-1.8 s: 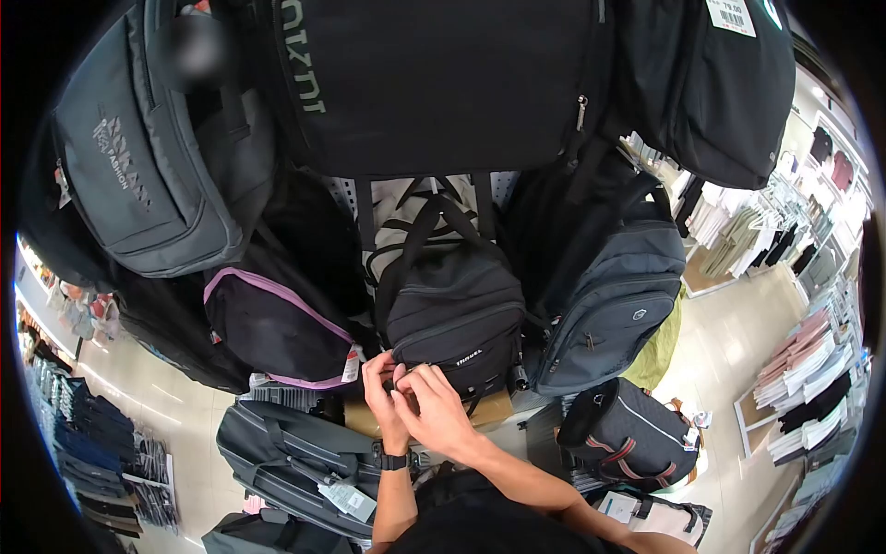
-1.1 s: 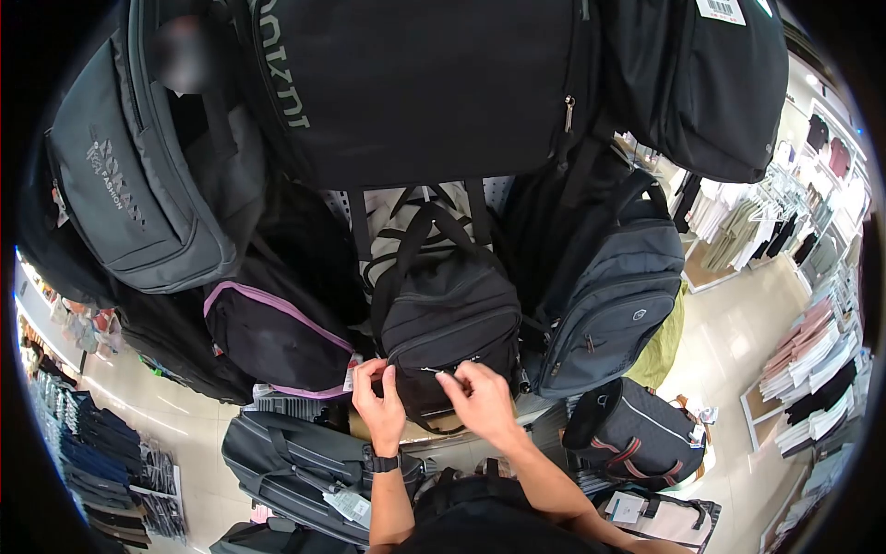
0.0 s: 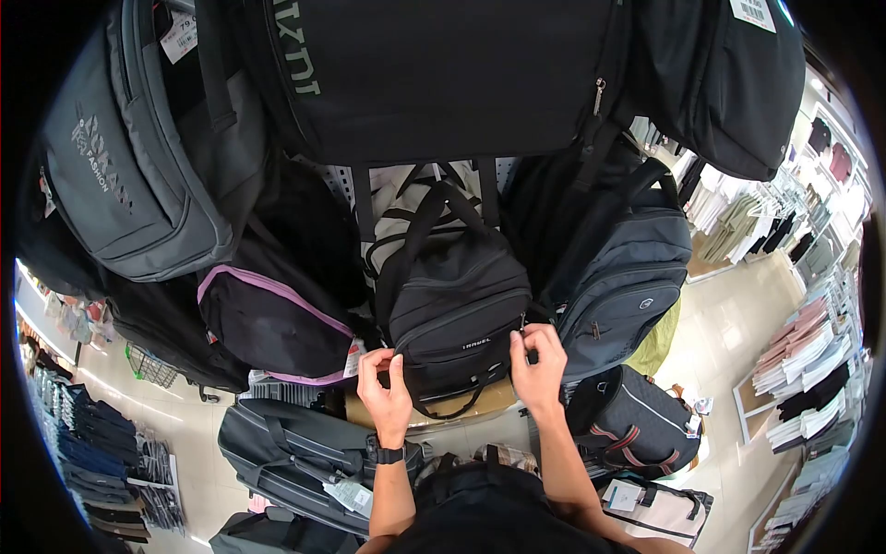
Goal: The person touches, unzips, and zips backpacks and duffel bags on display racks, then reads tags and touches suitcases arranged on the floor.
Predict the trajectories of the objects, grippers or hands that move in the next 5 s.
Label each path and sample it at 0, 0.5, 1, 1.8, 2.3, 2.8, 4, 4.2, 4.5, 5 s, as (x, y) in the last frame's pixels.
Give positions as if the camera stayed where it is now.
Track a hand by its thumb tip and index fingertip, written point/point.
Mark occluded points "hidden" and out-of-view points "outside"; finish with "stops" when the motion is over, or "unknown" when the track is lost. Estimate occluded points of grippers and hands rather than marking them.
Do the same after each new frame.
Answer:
small black TRAVEL backpack: (454, 313) (454, 316) (457, 315) (452, 313) (453, 313) (452, 308) (460, 299) (463, 294) (469, 287) (450, 289)
left hand: (397, 357)/(391, 355) (390, 355)/(386, 353) (391, 355)/(386, 353) (647, 528)/(623, 522) (571, 538)/(591, 494) outside/(585, 501) (699, 372)/(692, 324) (625, 344)/(624, 342) (530, 349)/(525, 315) (511, 351)/(503, 348)
right hand: (516, 335)/(527, 349) (460, 372)/(475, 379) (526, 342)/(536, 351) (509, 349)/(518, 358) (515, 345)/(523, 351) (515, 343)/(525, 349) (520, 328)/(528, 328) (523, 328)/(532, 325) (530, 333)/(537, 324) (514, 320)/(521, 303)

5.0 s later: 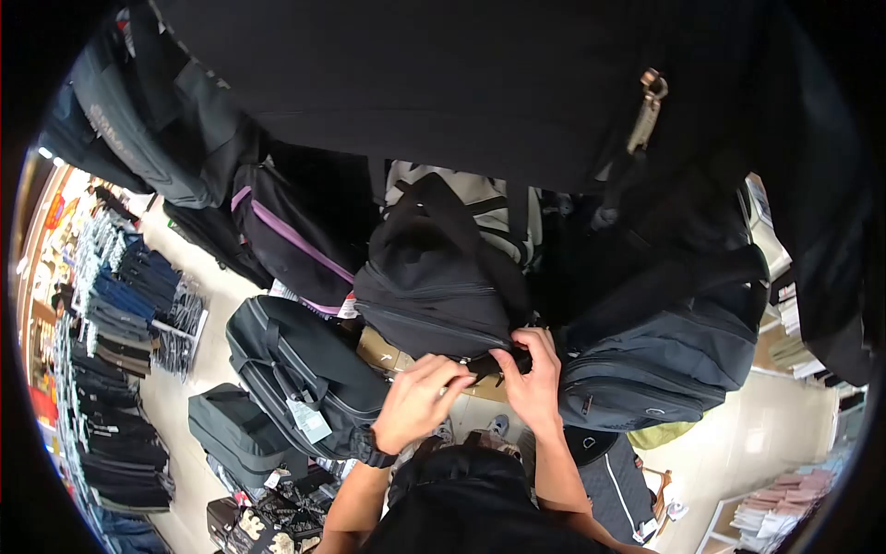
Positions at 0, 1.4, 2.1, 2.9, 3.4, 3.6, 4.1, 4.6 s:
small black TRAVEL backpack: (440, 288) (435, 299) (452, 303) (440, 302) stops
left hand: (468, 384)/(462, 377) (391, 395)/(385, 383) (386, 351)/(376, 340) (454, 392)/(456, 355) (479, 408)/(486, 392) (446, 379)/(450, 373) (336, 342)/(342, 343) (409, 369)/(404, 366)
right hand: (495, 352)/(513, 337) (394, 389)/(381, 364) (428, 376)/(428, 369) (469, 396)/(472, 388) (490, 372)/(515, 338) (489, 361)/(511, 341) (499, 348)/(517, 335) (494, 346)/(514, 345)

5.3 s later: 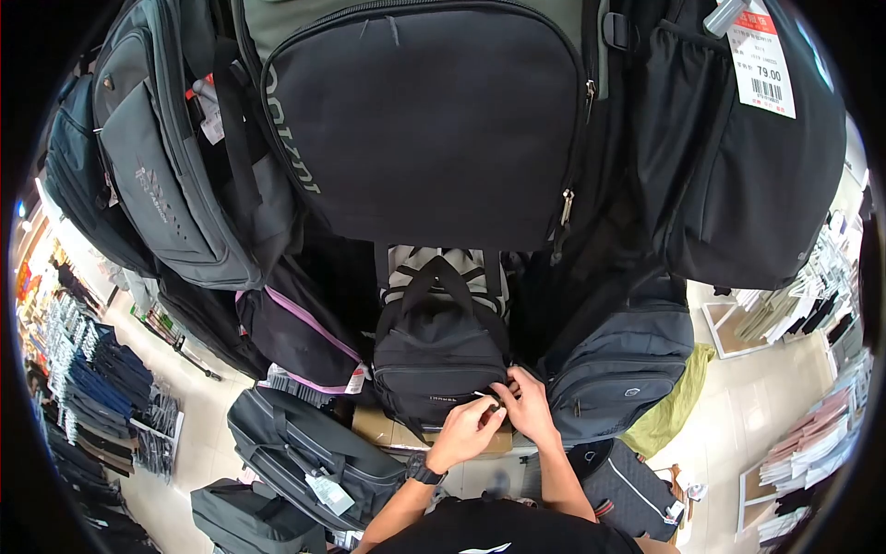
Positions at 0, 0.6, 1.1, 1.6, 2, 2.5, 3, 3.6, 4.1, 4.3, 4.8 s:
left hand: (502, 415)/(496, 411) (345, 396)/(349, 398) (447, 403)/(443, 400) (517, 418)/(507, 416) (509, 414)/(500, 411) (485, 424)/(491, 389) unknown
right hand: (496, 387)/(506, 383) (496, 384)/(504, 377) (491, 395)/(503, 384) (497, 403)/(504, 380) (491, 390)/(498, 374) (558, 402)/(549, 390) unknown

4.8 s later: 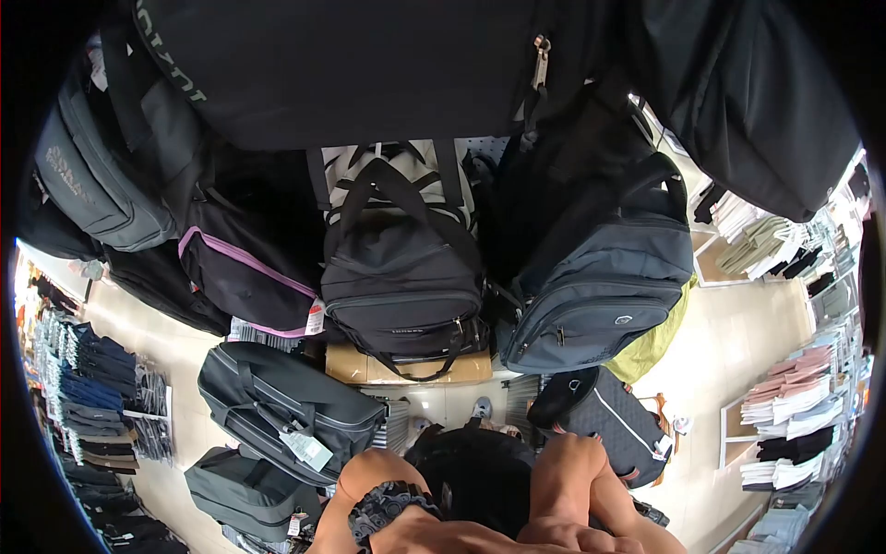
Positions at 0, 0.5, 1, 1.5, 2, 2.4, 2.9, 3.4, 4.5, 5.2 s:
left hand: outside outside outside/(426, 540) (435, 549)/(435, 522) (439, 550)/(438, 528) (454, 541)/(455, 523) (477, 475)/(480, 460) (439, 348)/(438, 355) (466, 334)/(450, 332) (465, 331)/(459, 343)
right hand: (512, 520)/(562, 487) (513, 511)/(555, 505) (661, 450)/(648, 485) (718, 490)/(671, 506) (717, 491)/(733, 501) (710, 510)/(721, 528) (492, 483)/(481, 463) (490, 337)/(496, 343) (473, 324)/(478, 320) (466, 312)/(477, 299)

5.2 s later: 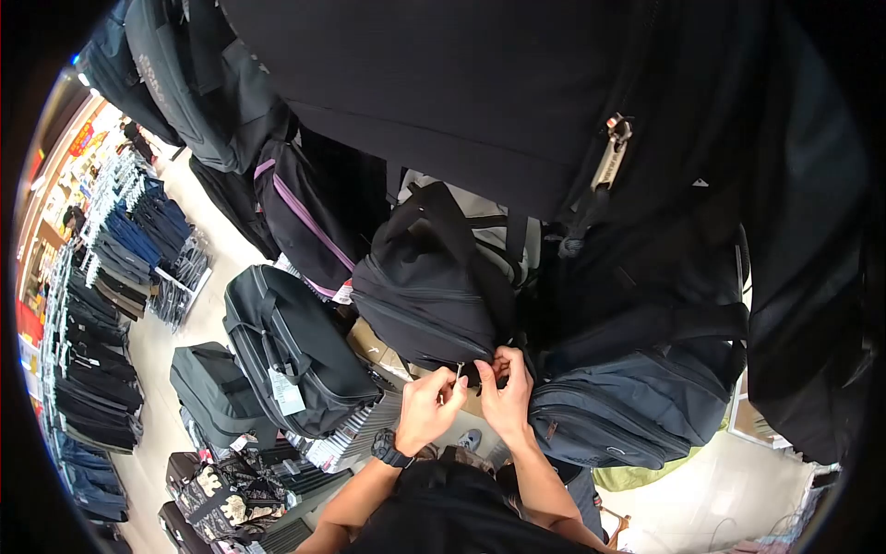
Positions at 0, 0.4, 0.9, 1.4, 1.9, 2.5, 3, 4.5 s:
small black TRAVEL backpack: (433, 294) (425, 307) (402, 307) (390, 309) (397, 304) (408, 314) (417, 308) (451, 301)
left hand: (464, 380)/(453, 387) (370, 345)/(363, 355) (383, 355)/(372, 368) (434, 406)/(434, 401) (396, 399)/(411, 384) (369, 317)/(363, 313) (371, 327)/(364, 313) (391, 340)/(389, 338)
right hand: (476, 362)/(493, 356) (487, 360)/(502, 356) (481, 364)/(496, 361) (448, 388)/(449, 372) (427, 385)/(433, 371) (518, 381)/(522, 378) (479, 388)/(503, 367) (484, 384)/(489, 389)

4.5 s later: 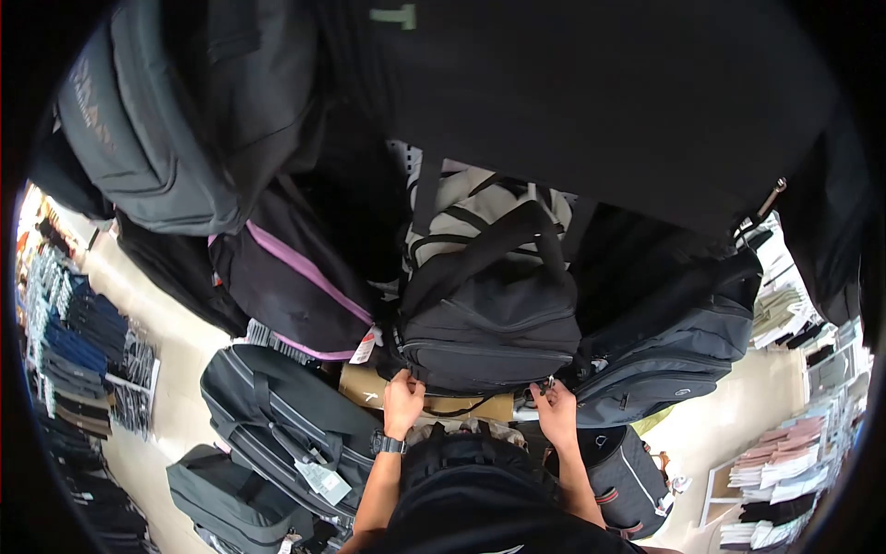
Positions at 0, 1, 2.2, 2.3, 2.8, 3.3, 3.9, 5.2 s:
left hand: (419, 383)/(414, 381) (425, 400)/(413, 386) (403, 461)/(379, 447) (395, 477)/(360, 466) (416, 502)/(392, 497) outside/(365, 550) outside outside
right hand: (534, 388)/(540, 392) (528, 399)/(521, 415) (480, 431)/(480, 420) (471, 439)/(468, 426) (376, 482)/(337, 463) (397, 491)/(365, 473) outside outside

